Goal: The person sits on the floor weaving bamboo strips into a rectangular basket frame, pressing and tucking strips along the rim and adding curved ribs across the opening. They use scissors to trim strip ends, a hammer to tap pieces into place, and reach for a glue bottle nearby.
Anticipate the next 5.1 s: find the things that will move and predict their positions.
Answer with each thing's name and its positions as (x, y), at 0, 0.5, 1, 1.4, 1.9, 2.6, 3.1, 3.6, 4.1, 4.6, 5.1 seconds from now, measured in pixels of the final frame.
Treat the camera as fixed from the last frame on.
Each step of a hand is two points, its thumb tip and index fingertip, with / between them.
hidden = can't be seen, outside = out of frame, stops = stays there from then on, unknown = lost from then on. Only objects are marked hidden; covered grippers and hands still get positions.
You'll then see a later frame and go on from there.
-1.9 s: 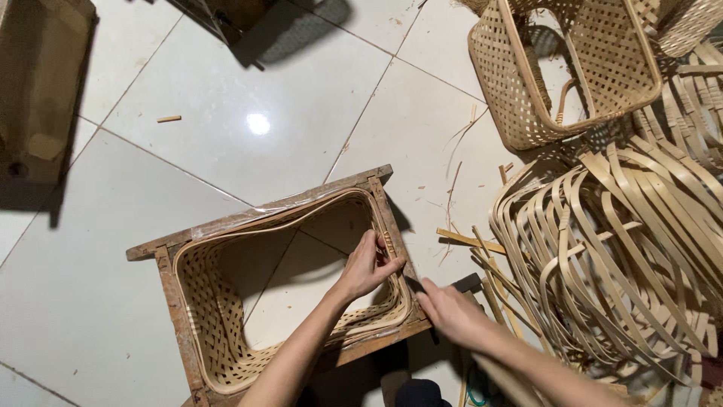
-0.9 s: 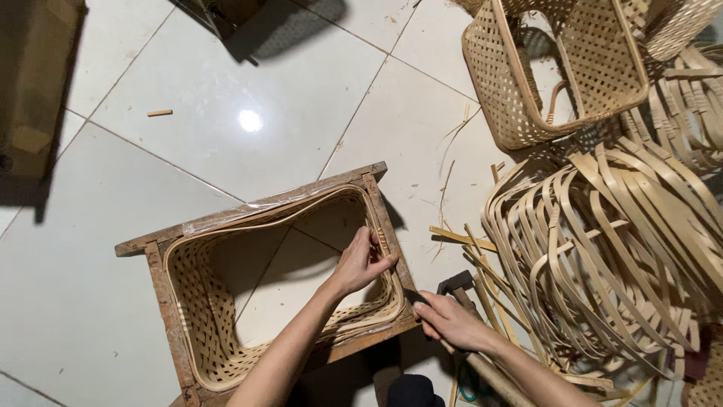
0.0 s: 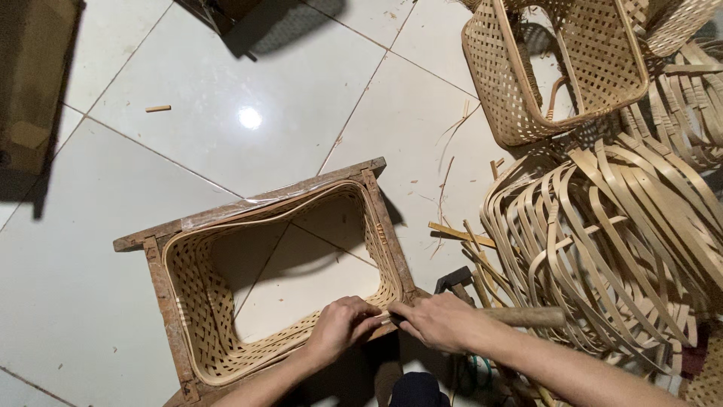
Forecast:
knife with long wooden handle: (486, 317) (483, 328) (486, 362) (497, 345) (470, 369) (484, 339) (456, 352) (425, 356) stops
left hand: (380, 320)/(377, 312) (374, 325)/(375, 315) (364, 328)/(376, 310) (373, 325)/(375, 312) (380, 326)/(373, 316) (385, 325)/(379, 316) (393, 251)/(380, 246) (394, 249)/(383, 245) (387, 256)/(383, 243) stops
right hand: (402, 327)/(392, 304) (395, 330)/(389, 306) (401, 339)/(388, 306) (427, 322)/(416, 303) (411, 299)/(417, 310) (416, 293)/(420, 313) (452, 319)/(447, 328) (455, 279)/(452, 276) (360, 231)/(368, 229) stops

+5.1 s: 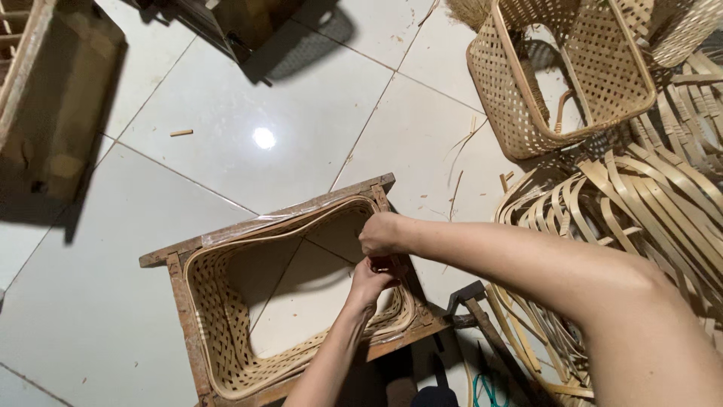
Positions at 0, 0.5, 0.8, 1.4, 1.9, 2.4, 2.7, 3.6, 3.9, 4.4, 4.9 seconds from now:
wooden mould frame with woven basket: (296, 296) (296, 296) (294, 303) (277, 292) (300, 360) stops
long bamboo strip: hidden hidden (492, 264) (572, 288) (363, 345) (284, 379) (294, 367) (282, 317) (284, 319) (305, 319) (323, 310)
left hand: (400, 272)/(395, 258) (398, 272)/(390, 257) (403, 354)/(403, 313) (363, 333)/(373, 323) outside (395, 405)/(396, 397) (393, 396)/(393, 392) (357, 346)/(358, 336) (349, 328)/(355, 322) (357, 322)/(366, 327) (378, 326)/(384, 332)
right hand: (375, 251)/(384, 246) (376, 257)/(382, 252) (474, 252)/(472, 249) (543, 243)/(535, 221) (302, 361)/(321, 331) (194, 402)/(218, 363) (203, 388)/(228, 357) (218, 296)/(220, 292) (216, 295)/(221, 291) (445, 285)/(439, 260) (372, 323)/(376, 289)

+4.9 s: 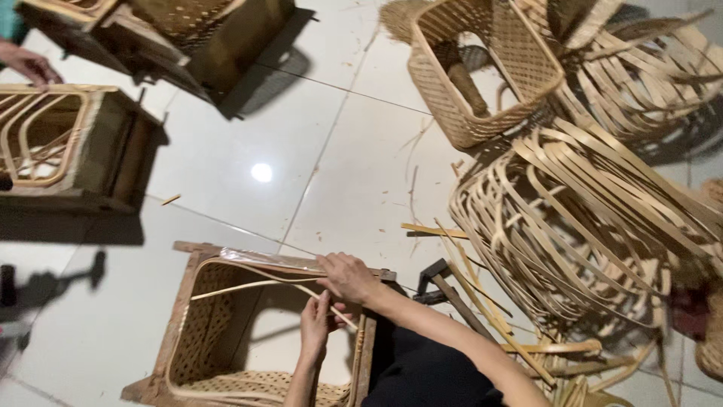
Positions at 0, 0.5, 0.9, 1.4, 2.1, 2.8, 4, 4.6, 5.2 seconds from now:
wooden mould frame with woven basket: (265, 333) (265, 333) (265, 333) (265, 333) (265, 333) (265, 333) (265, 333) (269, 317) (233, 257)
long bamboo strip: (280, 283) (228, 223) stops
long bamboo strip: hidden (486, 295) (484, 289) (458, 252) outside outside (216, 337) (235, 255) (235, 255)
left hand: (325, 289)/(334, 296) (361, 371)/(356, 354) (362, 382)/(359, 367) (353, 344)/(346, 323) outside/(318, 405) (313, 403)/(323, 401) (261, 350)/(260, 335) outside/(133, 388) (158, 387)/(129, 360)
right hand: (315, 283)/(314, 254) (444, 253)/(446, 238) (460, 265)/(456, 260) (424, 215)/(420, 206) outside outside (178, 334)/(167, 326) outside/(301, 406) (322, 273)/(304, 265)

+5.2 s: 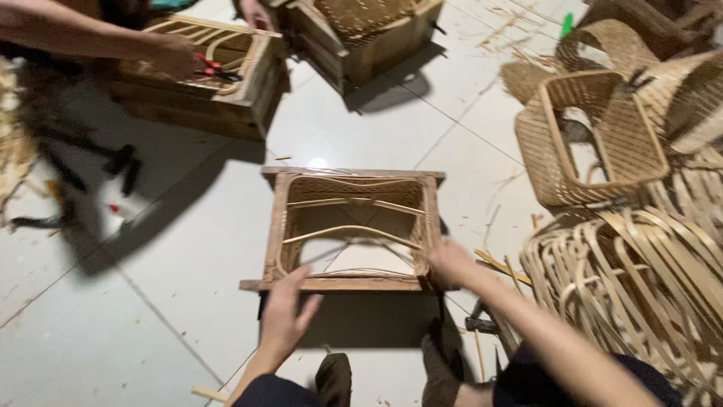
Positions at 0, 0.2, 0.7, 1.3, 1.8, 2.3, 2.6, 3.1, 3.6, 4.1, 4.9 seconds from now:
wooden mould frame with woven basket: (352, 228) (353, 226) (361, 211) (363, 230) stops
short bamboo strip: hidden hidden hidden hidden hidden hidden (502, 245) (506, 232) (421, 229) (422, 237) (422, 238)
left hand: (315, 298)/(304, 269) (364, 291)/(361, 256) (381, 268)/(387, 240) (394, 298)/(390, 269) (398, 296)/(393, 272) (395, 305)/(389, 280) (399, 304)/(393, 280) (399, 304)/(391, 281) (397, 299)/(388, 279) (404, 296)/(388, 278) (382, 193)/(379, 180)
right hand: (434, 266)/(420, 255) (475, 224)/(464, 208) (413, 269)/(400, 250) (422, 287)/(419, 264) (424, 288)/(424, 268) (413, 279)/(414, 275) (492, 246)/(500, 245) (492, 199)/(493, 197) (425, 179)/(415, 189) (413, 194)/(411, 205) (405, 198)/(408, 208)

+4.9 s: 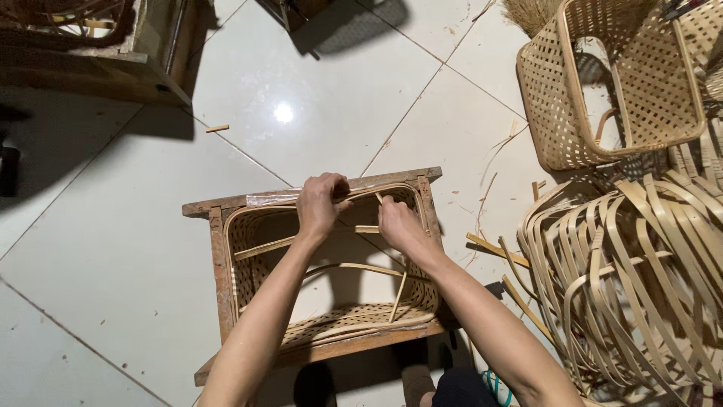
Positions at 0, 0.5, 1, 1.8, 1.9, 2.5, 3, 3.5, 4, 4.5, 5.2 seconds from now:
short bamboo strip: hidden hidden hidden (490, 246) (435, 260) (378, 264) (379, 259) (374, 260) stops
left hand: (349, 205)/(343, 187) (347, 203)/(341, 186) (353, 270)/(344, 243) (354, 355)/(347, 324) (353, 356)/(347, 327) (356, 346)/(341, 322) (324, 201)/(325, 190) (322, 202)/(325, 192) (307, 198)/(312, 187) (309, 199)/(312, 191) (319, 233)/(325, 212)
right hand: (382, 205)/(386, 215) (372, 205)/(374, 213) (389, 212)/(393, 206) (484, 188)/(475, 190) (443, 185)/(428, 189) (366, 202)/(362, 210) (353, 208)/(359, 214) (345, 204)/(353, 199) (337, 195)/(329, 171) (334, 192)/(329, 177) (474, 231)/(475, 225)

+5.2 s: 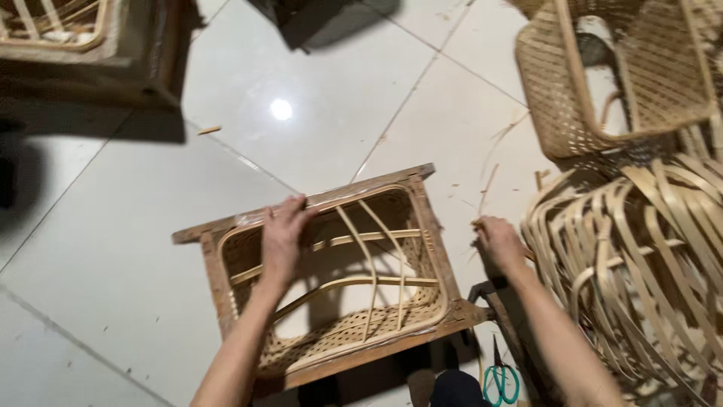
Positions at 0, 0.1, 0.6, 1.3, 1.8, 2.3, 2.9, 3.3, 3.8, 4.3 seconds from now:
short bamboo strip: (503, 246) (502, 245) (344, 279) (347, 275) (352, 274) (339, 282) (347, 275) stops
short bamboo strip: hidden hidden hidden hidden hidden hidden (534, 309) (524, 274) (309, 278) (314, 278)
left hand: (310, 235)/(315, 213) (326, 275)/(322, 252) (328, 379)/(317, 357) (299, 269)/(297, 260) (291, 219)/(293, 211) (286, 223)/(292, 211) (247, 248)/(252, 232) (261, 231)/(260, 221) (250, 223)/(246, 217) (246, 222)/(243, 214)
right hand: (474, 227)/(475, 220) (475, 207)/(474, 204) (333, 205)/(328, 208) (322, 217)/(322, 219) (324, 228)/(327, 222) (308, 228)/(309, 219) (508, 266)/(504, 257) (507, 235)/(508, 228) (293, 210)/(291, 210) (275, 224)/(283, 230)

